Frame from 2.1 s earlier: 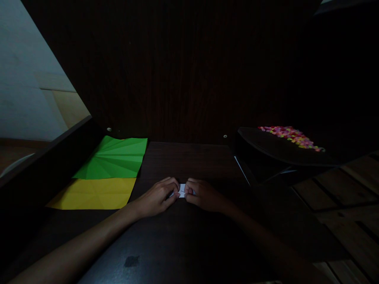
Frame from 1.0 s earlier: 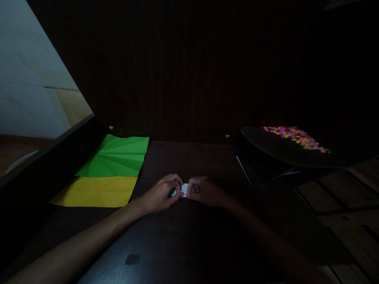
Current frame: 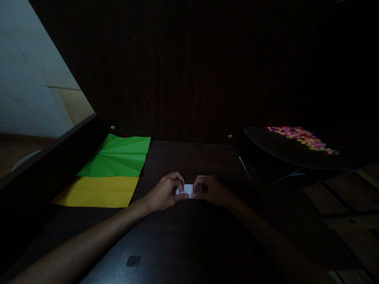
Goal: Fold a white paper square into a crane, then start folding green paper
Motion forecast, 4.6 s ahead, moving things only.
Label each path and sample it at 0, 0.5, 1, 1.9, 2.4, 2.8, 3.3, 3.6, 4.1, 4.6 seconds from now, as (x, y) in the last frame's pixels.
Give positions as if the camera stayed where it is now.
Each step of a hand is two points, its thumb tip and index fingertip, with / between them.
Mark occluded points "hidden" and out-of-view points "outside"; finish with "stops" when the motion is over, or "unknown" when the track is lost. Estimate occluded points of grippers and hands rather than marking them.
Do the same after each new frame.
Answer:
left hand: (189, 197)/(183, 196) (190, 196)/(183, 195) (190, 197)/(182, 196) (181, 194)/(184, 188) (187, 200)/(186, 192) (186, 198)/(188, 197) (190, 202)/(189, 193) (190, 203)/(192, 193) (185, 201)/(195, 194) (185, 198)/(192, 195)
right hand: (192, 197)/(194, 195) (193, 197)/(194, 196) (193, 198)/(193, 197) (197, 190)/(192, 191) (191, 191)/(188, 180) (190, 191)/(188, 181) (190, 190)/(192, 190) (192, 184)/(194, 188) stops

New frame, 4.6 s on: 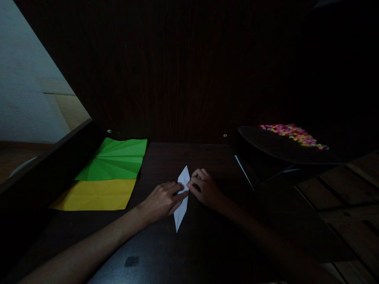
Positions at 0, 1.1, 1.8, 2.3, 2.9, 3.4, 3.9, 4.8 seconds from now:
right hand: (189, 185)/(191, 188) (189, 190)/(189, 187) (187, 195)/(189, 186) (186, 197)/(189, 187) (185, 198)/(188, 187) (185, 199)/(188, 187) (184, 198)/(187, 187) (185, 203)/(187, 187)

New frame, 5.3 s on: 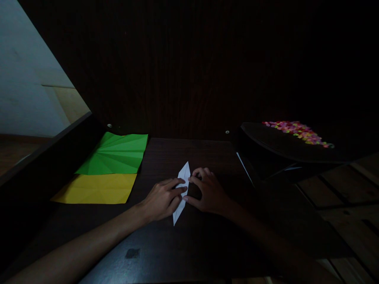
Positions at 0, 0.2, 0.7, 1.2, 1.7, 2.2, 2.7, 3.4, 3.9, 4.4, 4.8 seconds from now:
white folded origami paper: (182, 193) (182, 193) (182, 193) (181, 193) (180, 194) (181, 192) (181, 192) (181, 193) (180, 190) (182, 183) (184, 188)
left hand: (181, 196)/(188, 191) (181, 196)/(188, 192) (180, 197)/(187, 192) (180, 197)/(187, 192) (178, 211)/(189, 191) (178, 212)/(188, 199) (178, 213)/(189, 199) (179, 209)/(187, 204) (176, 186)/(177, 180) (181, 183)/(179, 172) (185, 186)/(181, 185)
right hand: (185, 199)/(188, 183) (185, 199)/(188, 183) (182, 204)/(188, 184) (183, 200)/(188, 184) (181, 209)/(187, 184) (188, 186)/(189, 183) (187, 188)/(189, 183) (185, 194)/(189, 182) (185, 189)/(190, 178) (187, 180)/(198, 162) (186, 184)/(188, 185)

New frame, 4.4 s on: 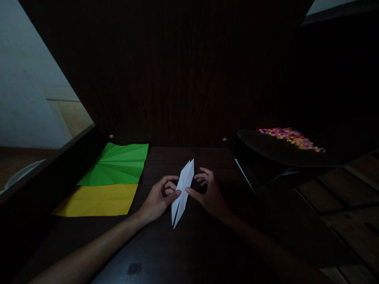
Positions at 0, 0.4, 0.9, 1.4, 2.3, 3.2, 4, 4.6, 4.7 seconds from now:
white folded origami paper: (183, 192) (185, 196) (184, 199) (185, 199) (186, 201) (185, 201) (184, 197) (190, 215) (191, 217)
left hand: (183, 192)/(180, 181) (186, 194)/(182, 193) (186, 196)/(177, 191) (188, 203)/(185, 204) (191, 208)/(186, 208) (183, 195)/(183, 202) (184, 191)/(179, 191) (192, 207)/(184, 210) (193, 208)/(185, 211)
right hand: (188, 189)/(198, 169) (187, 193)/(190, 193) (189, 193)/(187, 196) (187, 199)/(190, 198) (186, 199)/(191, 202) (190, 193)/(190, 199) (190, 190)/(192, 195) (187, 197)/(190, 201) (187, 198)/(190, 201)

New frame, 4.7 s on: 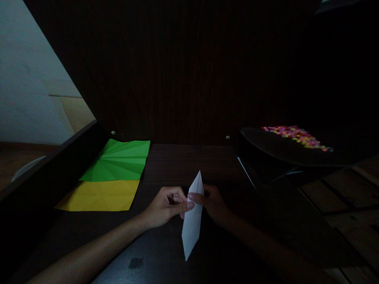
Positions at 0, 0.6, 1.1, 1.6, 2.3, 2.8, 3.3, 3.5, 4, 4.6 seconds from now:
white folded origami paper: (192, 215) (190, 200) (195, 215) (189, 201) (189, 201) (188, 202) stops
left hand: (195, 205)/(186, 208) (191, 194)/(184, 194) (184, 202)/(192, 203) (180, 198)/(185, 198) (180, 196)/(182, 192) (180, 196)/(183, 194) (181, 198)/(183, 196) (181, 197)/(184, 195) (183, 198)/(184, 196) (181, 199)/(191, 195)
right hand: (189, 195)/(192, 198) (191, 191)/(193, 192) (200, 206)/(191, 206) (199, 200)/(187, 196) (196, 201)/(185, 196) (197, 202)/(186, 195) (196, 202)/(185, 196) (195, 203)/(185, 196) (195, 203)/(186, 197) (195, 202)/(190, 189)

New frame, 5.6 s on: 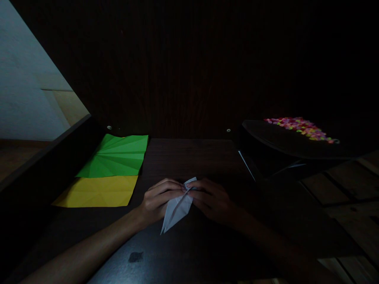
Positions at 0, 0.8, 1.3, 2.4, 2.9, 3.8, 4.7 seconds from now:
white folded origami paper: (179, 204) (184, 212) (188, 198) (186, 191) (182, 187) (178, 183) (169, 176)
left hand: (182, 201)/(189, 194) (182, 205)/(192, 199) (182, 185)/(180, 178) (189, 191)/(186, 185) (185, 185)/(183, 186) (187, 187)/(184, 188) (179, 177)/(177, 179)
right hand: (194, 197)/(187, 197) (195, 204)/(189, 208) (197, 196)/(191, 198) (189, 191)/(198, 182) (185, 197)/(191, 196) (187, 192)/(189, 199) (185, 190)/(190, 203)

